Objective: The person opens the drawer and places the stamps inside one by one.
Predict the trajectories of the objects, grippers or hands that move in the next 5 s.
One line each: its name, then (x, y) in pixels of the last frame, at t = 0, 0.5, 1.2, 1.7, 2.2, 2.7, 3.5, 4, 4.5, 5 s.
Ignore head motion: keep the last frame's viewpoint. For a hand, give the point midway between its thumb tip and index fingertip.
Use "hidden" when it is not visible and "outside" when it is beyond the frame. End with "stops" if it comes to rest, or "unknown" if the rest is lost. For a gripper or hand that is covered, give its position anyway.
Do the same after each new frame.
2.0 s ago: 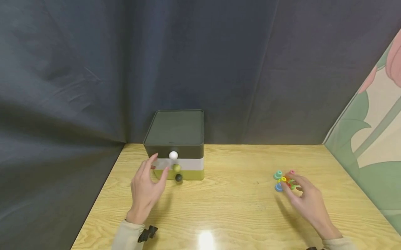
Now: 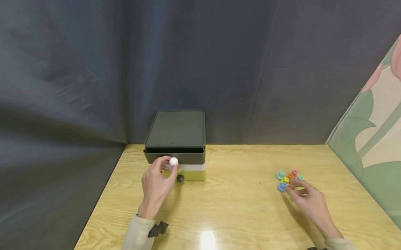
dark green drawer with white knob: (175, 157) (173, 161) (172, 166) stops
blue stamp: (282, 187) (282, 187) (282, 187) (282, 186) (282, 186) (282, 186) (282, 182) (278, 174) (271, 170) (259, 161)
left hand: (179, 163) (177, 172) (174, 179) (174, 179) (169, 176) (140, 155) (145, 158) stops
right hand: (291, 185) (291, 186) (291, 186) (288, 185) (287, 186) (287, 185) (287, 180) (284, 171) (278, 167) (266, 159)

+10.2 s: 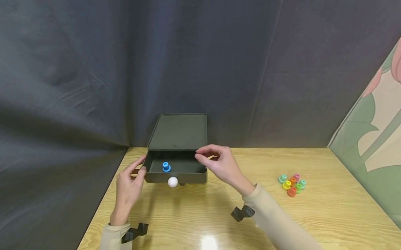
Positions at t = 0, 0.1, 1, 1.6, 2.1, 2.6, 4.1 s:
right hand: (200, 156) (203, 157) (234, 167) (248, 171) (263, 177) (282, 181) (298, 190)

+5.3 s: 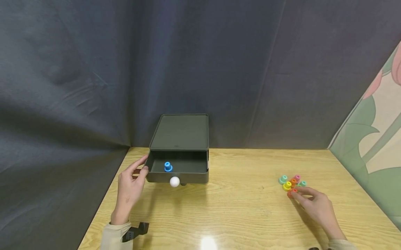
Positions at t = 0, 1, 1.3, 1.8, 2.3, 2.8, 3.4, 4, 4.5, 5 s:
red stamp: (292, 192) (292, 187) (287, 182) (282, 176) (272, 171) (261, 163) (246, 158) (236, 156) (224, 154) (210, 151)
right hand: (299, 190) (298, 184) (293, 178) (288, 172) (278, 167) (267, 160) (252, 155) (242, 153) (229, 152) (214, 150)

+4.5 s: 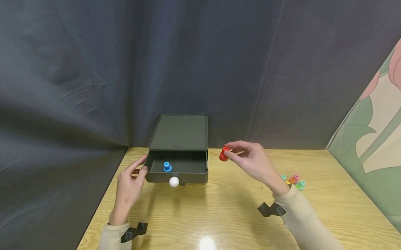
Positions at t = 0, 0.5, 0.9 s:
red stamp: (224, 153) (211, 151) (198, 153)
right hand: (228, 152) (214, 150) (201, 152)

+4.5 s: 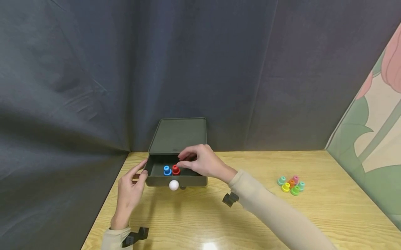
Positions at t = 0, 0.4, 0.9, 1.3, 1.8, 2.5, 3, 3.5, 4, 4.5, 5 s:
right hand: (182, 163) (190, 157) (202, 156) (212, 156) (228, 158) (256, 164) (279, 175) (292, 184) (294, 190) (301, 189) (306, 186)

